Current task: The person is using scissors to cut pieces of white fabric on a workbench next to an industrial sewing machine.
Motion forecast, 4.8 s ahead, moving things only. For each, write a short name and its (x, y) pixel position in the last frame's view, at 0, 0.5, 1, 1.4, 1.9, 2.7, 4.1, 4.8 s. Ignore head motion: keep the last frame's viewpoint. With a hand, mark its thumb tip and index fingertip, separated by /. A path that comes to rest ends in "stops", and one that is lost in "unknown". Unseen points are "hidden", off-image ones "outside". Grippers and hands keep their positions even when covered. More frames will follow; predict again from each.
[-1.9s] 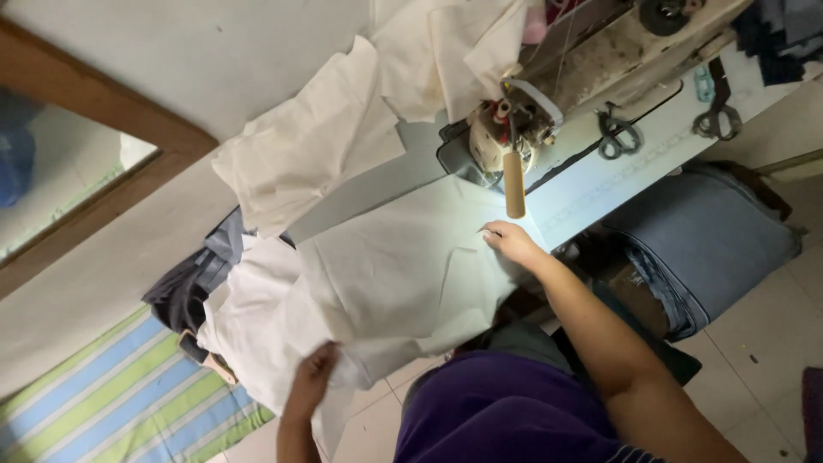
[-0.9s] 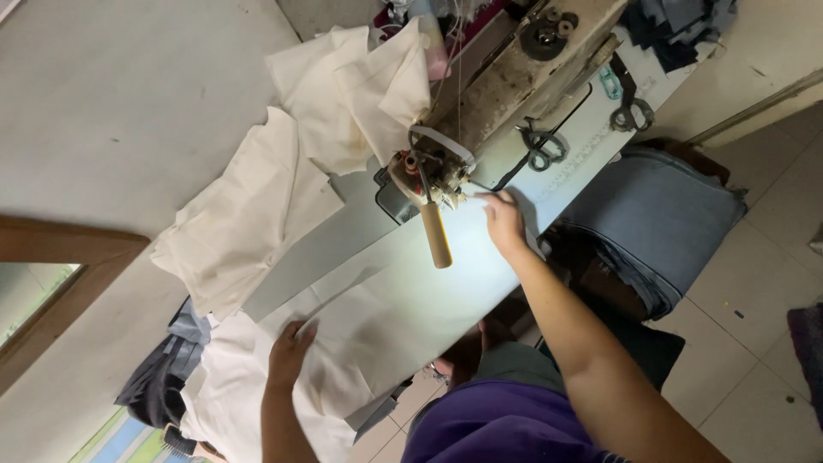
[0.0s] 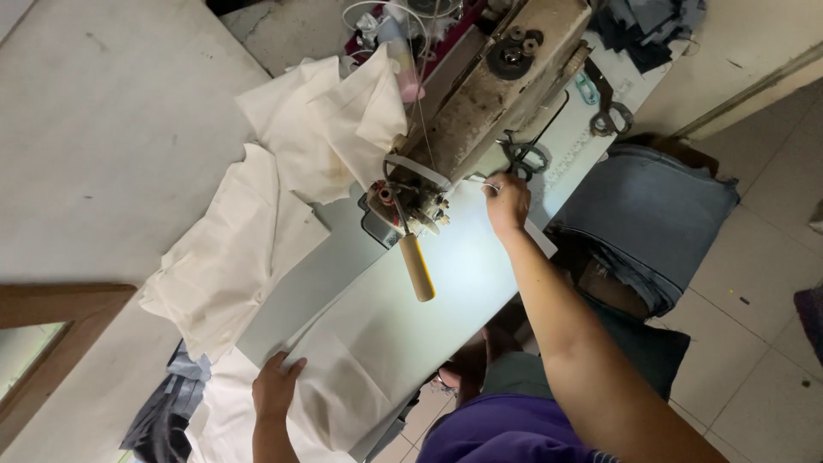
long white fabric piece: (392, 315) (396, 315) (394, 314) (398, 313) (398, 313) (399, 314) (396, 310) (433, 274)
left hand: (301, 358)/(290, 355) (301, 356)/(284, 352) (299, 352)/(293, 356) (300, 351)/(287, 350) (300, 350)/(296, 358) (298, 359)/(295, 359) (393, 322)/(381, 298) (384, 350)/(372, 330)
right hand: (486, 187)/(487, 183) (498, 196)/(489, 189) (501, 198)/(486, 191) (512, 210)/(487, 187) (505, 211)/(497, 187) (494, 196)/(502, 199) (429, 256)/(425, 235) (479, 230)/(474, 207)

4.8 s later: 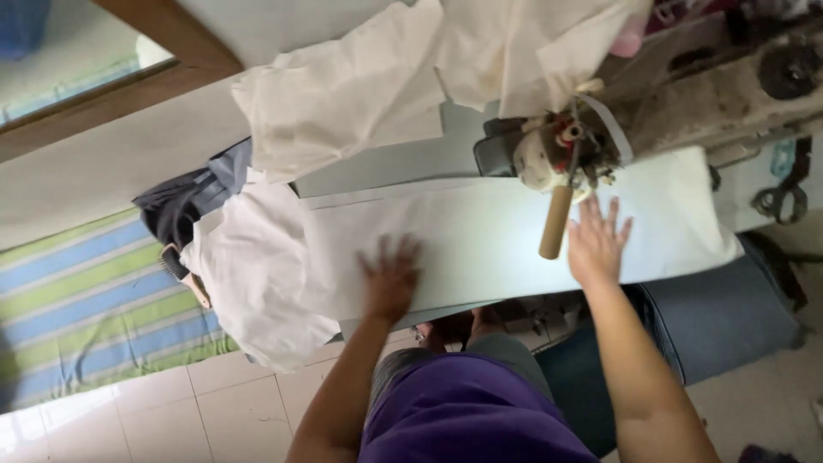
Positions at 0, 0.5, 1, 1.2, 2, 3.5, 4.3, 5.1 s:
long white fabric piece: (502, 234) (509, 233) (531, 228) (512, 234) (436, 240) (455, 246) (417, 220) (421, 221)
left hand: (416, 271)/(416, 247) (454, 270)/(455, 242) (366, 253)/(323, 236) (327, 271)/(324, 274) (357, 249)/(355, 242) (407, 349)/(408, 320) (346, 291)/(343, 245) (339, 304)/(338, 253)
right hand: (570, 223)/(579, 199) (466, 253)/(469, 225) (511, 242)/(514, 215) (467, 256)/(464, 225) (465, 232)/(448, 226) (485, 285)/(483, 276) (476, 245)/(471, 232) (472, 257)/(467, 241)

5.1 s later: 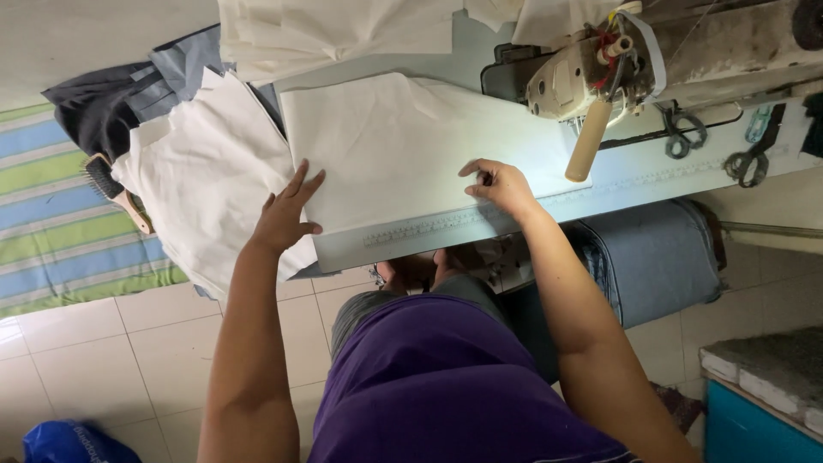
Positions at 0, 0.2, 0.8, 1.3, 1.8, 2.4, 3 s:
left hand: (319, 230)/(321, 174) (328, 236)/(287, 194) (327, 235)/(298, 206) (310, 233)/(316, 208) (319, 229)/(315, 207) (326, 237)/(303, 211) (328, 218)/(330, 193)

